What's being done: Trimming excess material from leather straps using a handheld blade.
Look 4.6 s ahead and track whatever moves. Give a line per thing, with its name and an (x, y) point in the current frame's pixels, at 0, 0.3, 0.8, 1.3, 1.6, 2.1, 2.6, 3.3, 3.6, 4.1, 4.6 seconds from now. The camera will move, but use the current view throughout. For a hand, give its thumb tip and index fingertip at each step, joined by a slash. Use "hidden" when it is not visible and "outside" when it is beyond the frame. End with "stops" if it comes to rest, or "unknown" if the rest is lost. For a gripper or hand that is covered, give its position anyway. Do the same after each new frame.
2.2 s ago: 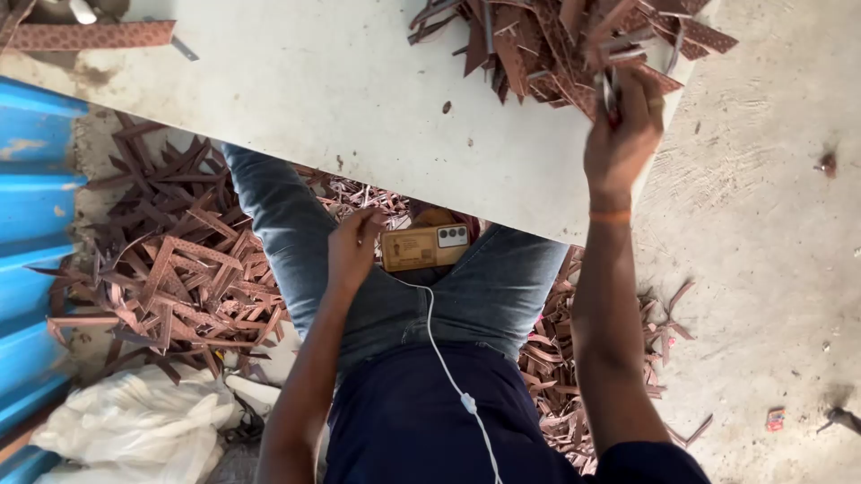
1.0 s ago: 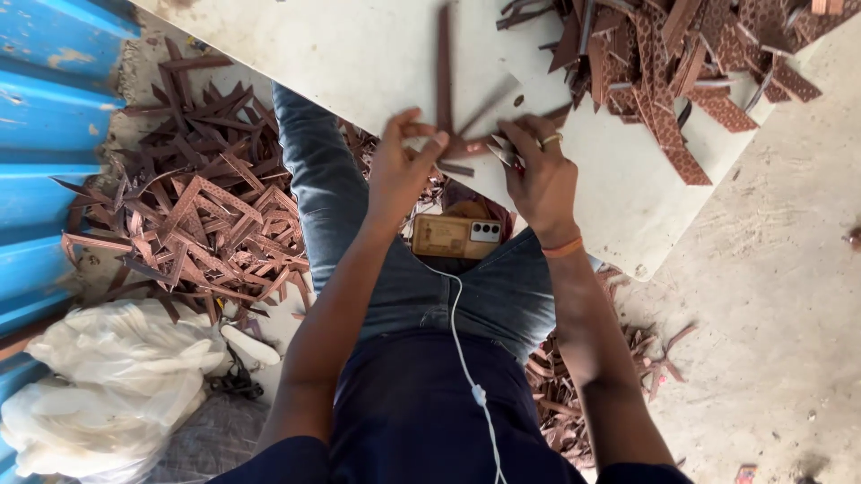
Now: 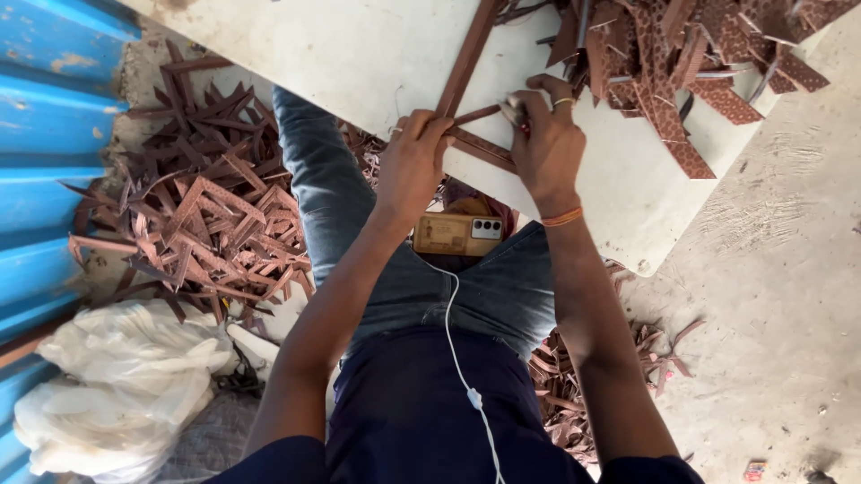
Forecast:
small metal thread snips: (515, 113) (520, 124) (510, 148) (498, 154) (479, 151) (494, 155) (487, 148) (488, 145) (480, 149) stops
brown V-shaped leather strap: (452, 114) (451, 116) (465, 126) (475, 132) (476, 130) (475, 132) (475, 129) (471, 130) stops
left hand: (451, 138)/(446, 122) (450, 136)/(444, 115) (454, 134)/(452, 131) (459, 140)/(460, 135) (463, 142)/(461, 136) (449, 138)/(456, 139) (451, 151)/(456, 138) (444, 142)/(447, 138) (439, 147)/(444, 145) stops
right hand: (518, 113)/(521, 98) (525, 119)/(520, 105) (494, 148)/(504, 126) (496, 153)/(496, 134) (487, 153)/(487, 145) (494, 156)/(496, 138) (488, 149)/(489, 139) (491, 146)/(492, 138) (476, 153)/(487, 142) (481, 152)/(493, 147) (477, 146)/(489, 149)

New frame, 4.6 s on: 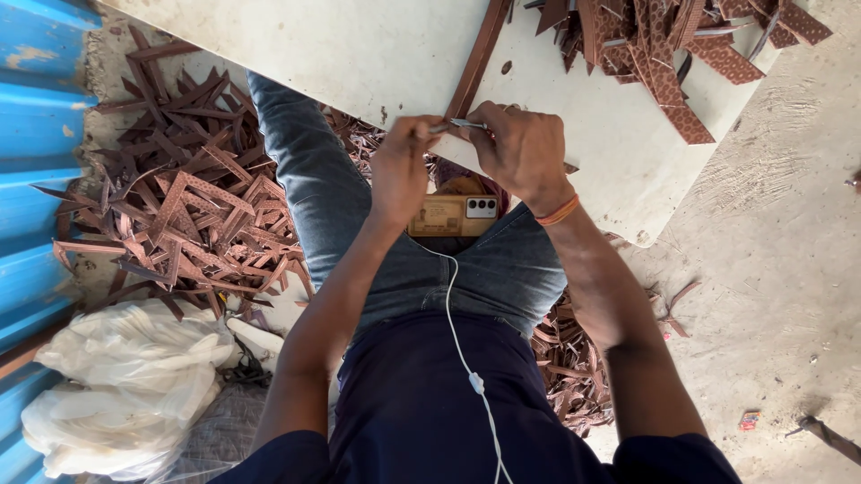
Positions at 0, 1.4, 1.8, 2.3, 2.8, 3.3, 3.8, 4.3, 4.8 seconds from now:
small metal thread snips: (470, 125) (484, 152) (612, 104) (631, 146) (628, 188) (525, 158) (523, 143) (492, 137) (478, 137)
brown V-shaped leather strap: (457, 110) (441, 107) (171, 227) hidden hidden hidden hidden hidden hidden
brown V-shaped leather strap: hidden hidden hidden (637, 59) (511, 194) (424, 100) (446, 109) (455, 100) (457, 103)
left hand: (429, 129)/(437, 127) (320, 152)/(335, 152) (404, 167)/(405, 161) (412, 176)/(414, 167) (470, 190)/(480, 174) (445, 133)/(449, 128) (438, 133)/(442, 116) (447, 146)/(448, 116) (444, 121)/(445, 114)
right hand: (468, 124)/(482, 127) (459, 150)/(471, 130) (601, 88)/(614, 64) (615, 134)/(622, 124) (608, 215)/(607, 182) (516, 145)/(516, 118) (511, 145)/(510, 130) (461, 141)/(465, 136) (478, 139)/(482, 117)

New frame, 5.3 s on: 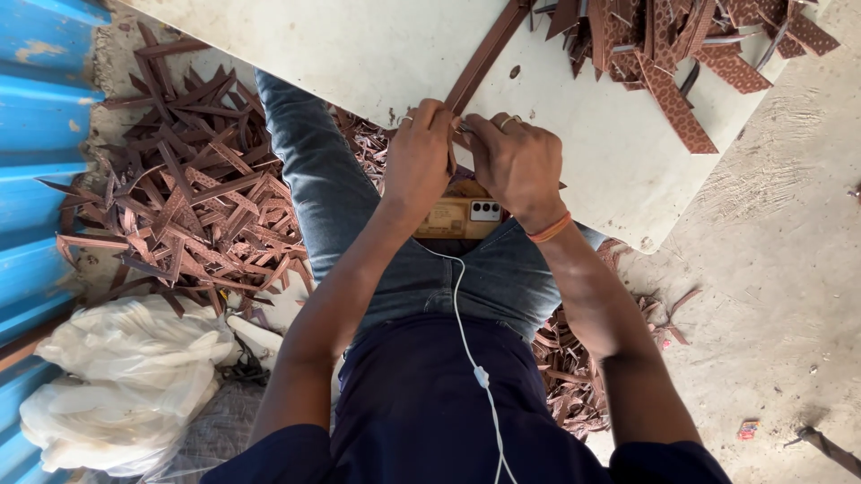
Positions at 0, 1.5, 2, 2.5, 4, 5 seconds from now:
left hand: (452, 126)/(446, 123) (445, 149)/(448, 126) (442, 126)/(443, 119) (436, 119)/(437, 116) (435, 122)/(437, 121) (422, 117)/(425, 116)

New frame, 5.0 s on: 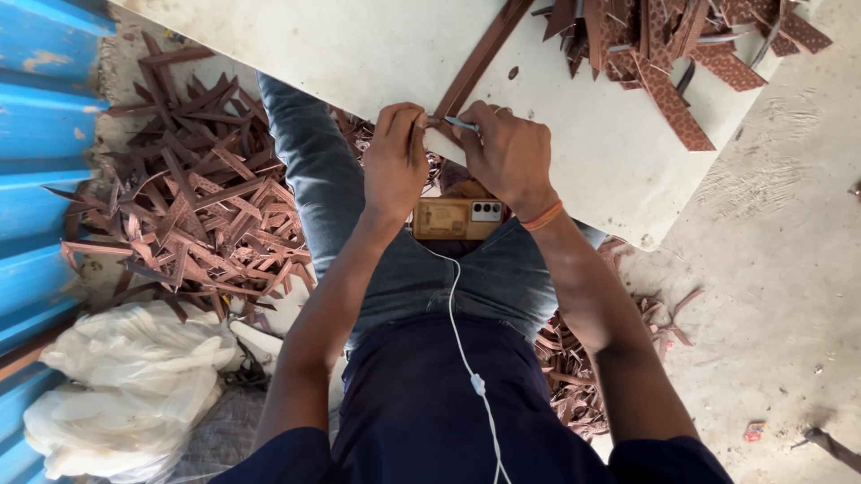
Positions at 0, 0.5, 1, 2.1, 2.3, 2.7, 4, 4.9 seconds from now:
small metal thread snips: (461, 124) (456, 125) (454, 121) (321, 268) (456, 168) (650, 107) (597, 213) (528, 115)
brown V-shaped leather strap: (451, 106) (448, 106) (451, 100) (218, 210) (174, 201) (174, 201) hidden hidden
brown V-shaped leather strap: hidden hidden hidden hidden hidden (661, 61) (432, 112) (449, 113)
left hand: (420, 117)/(423, 116) (421, 120)/(420, 114) (420, 119)/(420, 116) (373, 150)/(380, 142) (391, 164)/(387, 156) (396, 157)/(399, 155) (438, 135)/(458, 142) (453, 134)/(446, 115)
right hand: (461, 128)/(474, 123) (452, 127)/(468, 119) (451, 122)/(470, 117) (340, 253)/(301, 194) (459, 181)/(458, 138) (637, 105)/(662, 84) (552, 175)/(564, 148) (508, 114)/(521, 106)

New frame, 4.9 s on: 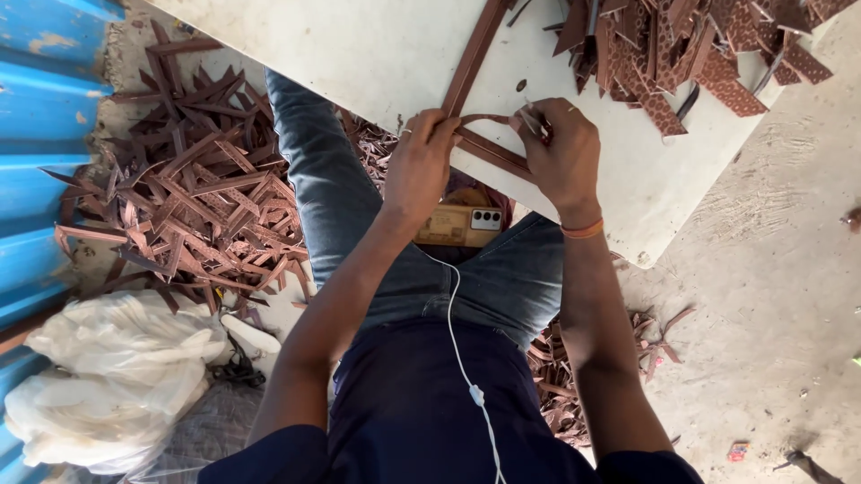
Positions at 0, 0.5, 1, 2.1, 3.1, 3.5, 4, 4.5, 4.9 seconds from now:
small metal thread snips: (534, 124) (522, 143) (480, 140) (466, 133) (469, 134) (473, 135) (478, 144) (470, 137) (476, 142)
left hand: (459, 138)/(454, 120) (446, 140)/(456, 122) (448, 128)/(449, 123) (448, 146)/(449, 130) (442, 130)/(444, 129) (444, 141)/(450, 130) (443, 132)/(443, 130) (446, 128)/(448, 131) (439, 121)/(448, 129)
right hand: (515, 121)/(528, 114) (492, 139)/(500, 125) (481, 142)/(485, 133) (469, 133)/(475, 132) (481, 137)/(481, 131) (472, 140)/(479, 130) stops

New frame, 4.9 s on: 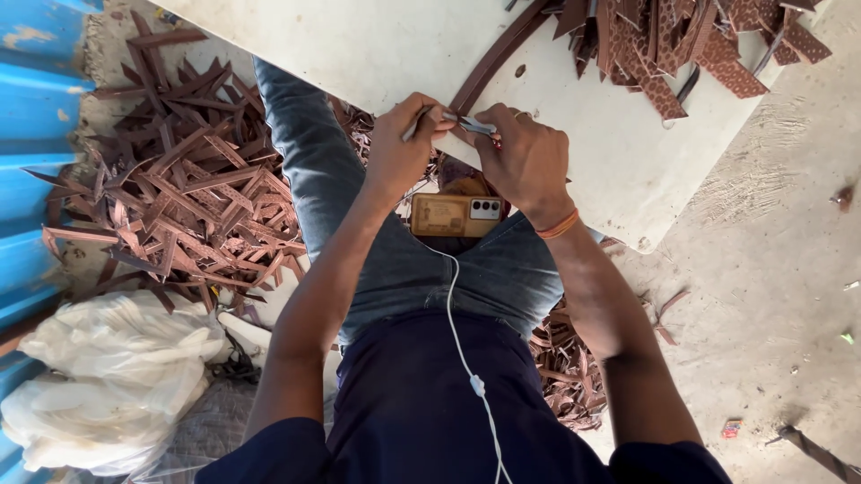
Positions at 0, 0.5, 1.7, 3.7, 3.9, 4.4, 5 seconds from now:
small metal thread snips: (476, 128) (479, 125) (463, 152) (539, 165) (558, 176) (582, 193) (582, 183)
brown V-shaped leather strap: (463, 104) (459, 107) (405, 124) hidden hidden hidden hidden
left hand: (437, 106)/(447, 115) (433, 144)/(439, 121) (346, 122)/(366, 121) (430, 212)/(433, 197) (458, 221)/(456, 209) outside outside
right hand: (478, 131)/(484, 119) (475, 122)/(483, 118) (428, 164)/(447, 120) (536, 178)/(554, 153) (551, 189)/(571, 161) (580, 199)/(590, 163) (578, 185)/(589, 158)

